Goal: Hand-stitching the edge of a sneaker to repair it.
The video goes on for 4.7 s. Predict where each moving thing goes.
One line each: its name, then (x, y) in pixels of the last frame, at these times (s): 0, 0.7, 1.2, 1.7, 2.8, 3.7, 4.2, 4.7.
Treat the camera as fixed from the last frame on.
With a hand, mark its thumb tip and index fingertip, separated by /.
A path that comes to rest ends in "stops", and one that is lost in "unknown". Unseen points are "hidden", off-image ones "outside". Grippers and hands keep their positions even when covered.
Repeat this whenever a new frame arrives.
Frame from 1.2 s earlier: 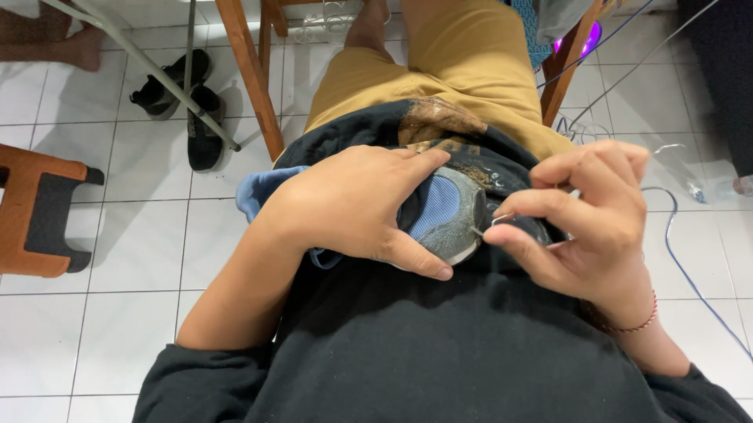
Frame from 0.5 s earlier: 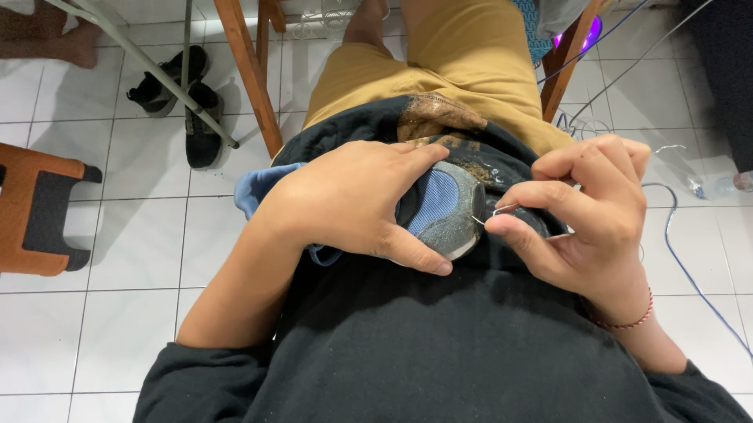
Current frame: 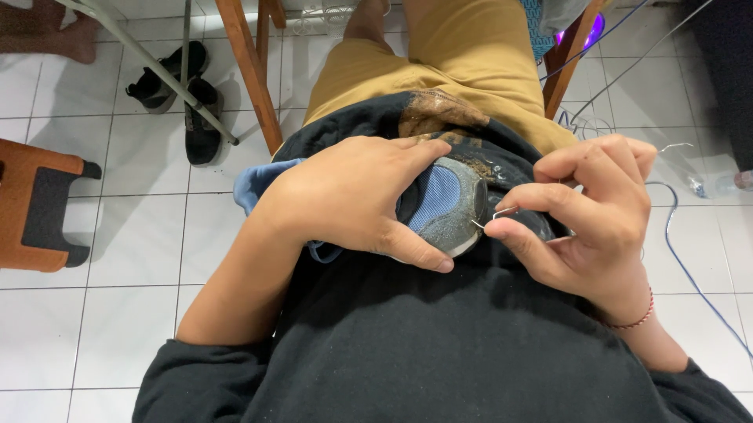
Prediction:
blue and grey sneaker: (424, 200) (424, 200) (422, 203) (423, 204) (431, 200) (385, 176) (406, 149) (339, 134)
thin hooked metal wire needle: (504, 211) (504, 212) (511, 203) (511, 199) (522, 211) (581, 199) (601, 186) (635, 66)
left hand: (447, 273)/(445, 143) (447, 273)/(445, 142) (447, 274)/(445, 145) (447, 276)/(448, 146) (459, 274)/(441, 132) (424, 265)/(441, 80) (439, 199)/(464, 78) (388, 189)/(386, 57)
right hand: (490, 225)/(506, 206) (491, 226)/(504, 207) (496, 214)/(511, 200) (495, 215)/(516, 198) (499, 220)/(533, 207) (573, 204)/(553, 192) (626, 200)/(547, 174) (592, 48)/(576, 60)

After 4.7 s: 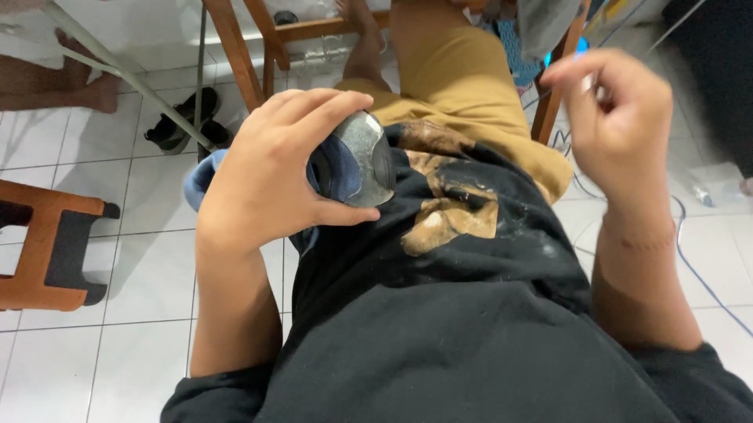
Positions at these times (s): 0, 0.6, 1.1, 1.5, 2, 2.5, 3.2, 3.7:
blue and grey sneaker: (332, 167) (368, 159) (434, 204) (441, 219) (397, 185) stops
thin hooked metal wire needle: (595, 89) (518, 206) (618, 180) (565, 197) (548, 206) (534, 207) stops
left hand: (380, 213)/(368, 98) (398, 222)/(411, 105) (448, 282)/(501, 147) (474, 287)/(490, 155) (482, 255)/(495, 170) stops
right hand: (555, 76)/(544, 86) (487, 205)/(478, 187) (555, 198)/(554, 140) (572, 190)/(575, 183) (541, 213)/(551, 198) (520, 207)/(538, 201) (522, 206)/(540, 211) (522, 207)/(535, 198)

